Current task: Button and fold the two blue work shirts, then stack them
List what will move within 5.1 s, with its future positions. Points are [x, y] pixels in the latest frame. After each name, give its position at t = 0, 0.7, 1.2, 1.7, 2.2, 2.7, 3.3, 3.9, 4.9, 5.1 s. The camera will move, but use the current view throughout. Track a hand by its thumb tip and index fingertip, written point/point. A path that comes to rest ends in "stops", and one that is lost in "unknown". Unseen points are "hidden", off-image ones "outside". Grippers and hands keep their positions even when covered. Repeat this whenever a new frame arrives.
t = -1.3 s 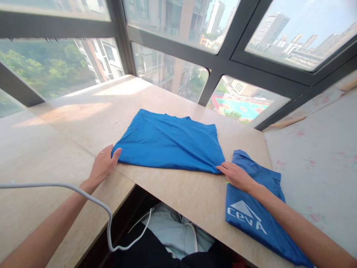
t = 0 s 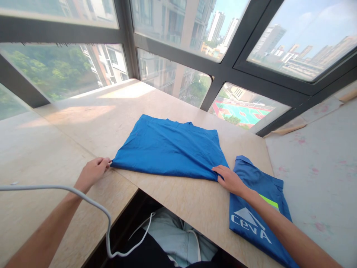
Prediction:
bright blue work shirt with reflective stripes: [172, 148] [171, 148] [168, 151] [161, 164] [157, 165] [169, 159] [180, 149] [191, 155] [193, 159] [195, 161]
left hand: [111, 160]/[111, 163] [126, 156]/[123, 152] [118, 158]/[118, 150] [108, 165]/[110, 158] [112, 156]/[118, 150] [173, 165]/[171, 150] [181, 163]/[180, 141] [225, 183]/[223, 167] [219, 200]/[227, 191] [197, 200]/[213, 194]
right hand: [219, 175]/[210, 171] [201, 138]/[200, 134] [202, 136]/[203, 136] [194, 142]/[194, 142] [137, 126]/[145, 131] unknown

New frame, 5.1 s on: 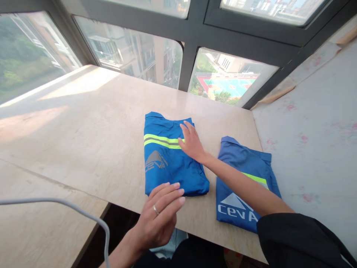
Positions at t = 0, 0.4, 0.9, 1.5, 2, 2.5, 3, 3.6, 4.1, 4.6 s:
left hand: [171, 210]/[186, 202] [152, 188]/[145, 170] [136, 195]/[149, 178] [158, 142]/[151, 129] [166, 138]/[159, 126] [162, 142]/[156, 130] [151, 168]/[151, 153] [162, 177]/[157, 159] [160, 180]/[158, 160] [155, 193]/[153, 165]
right hand: [181, 138]/[180, 125] [176, 150]/[176, 140] [177, 150]/[176, 140] [177, 151]/[175, 141] [162, 129]/[166, 119] [169, 129]/[176, 122] [170, 128]/[175, 122] [170, 133]/[175, 123] [170, 178]/[170, 160] [179, 180]/[178, 162]

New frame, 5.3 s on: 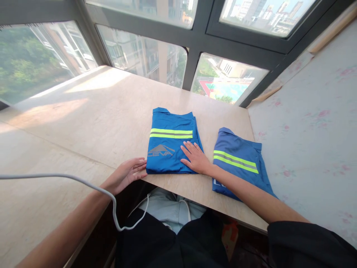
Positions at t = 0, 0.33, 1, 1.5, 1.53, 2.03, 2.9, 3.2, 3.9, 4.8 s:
bright blue work shirt with reflective stripes: [174, 143] [174, 143] [174, 143] [174, 143] [174, 143] [174, 142] [173, 142] [165, 148] [152, 151] [255, 163]
left hand: [145, 161]/[145, 159] [153, 173]/[148, 159] [145, 170]/[146, 164] [148, 175]/[157, 168] [149, 174]/[157, 170] [154, 158]/[152, 162] [158, 155]/[157, 151] unknown
right hand: [181, 160]/[181, 147] [181, 160]/[181, 147] [181, 160]/[181, 147] [181, 160]/[180, 147] [181, 160]/[180, 147] [182, 160]/[180, 147] [190, 172]/[177, 175] [204, 160]/[189, 165] [167, 131]/[168, 129] [268, 143]/[269, 140]

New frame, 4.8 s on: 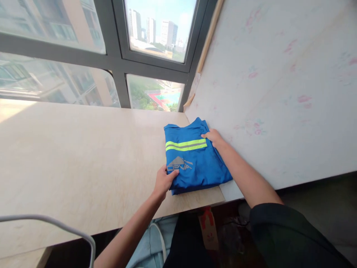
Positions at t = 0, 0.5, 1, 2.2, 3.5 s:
bright blue work shirt with reflective stripes: [194, 156] [190, 163] [184, 161] stops
left hand: [181, 171]/[177, 166] [172, 172]/[164, 166] [183, 171]/[178, 160] [174, 175]/[176, 166] [170, 172]/[167, 157]
right hand: [200, 137]/[200, 134] [194, 138]/[196, 129] [186, 140]/[186, 139] [187, 141]/[186, 139] [186, 138]/[186, 136]

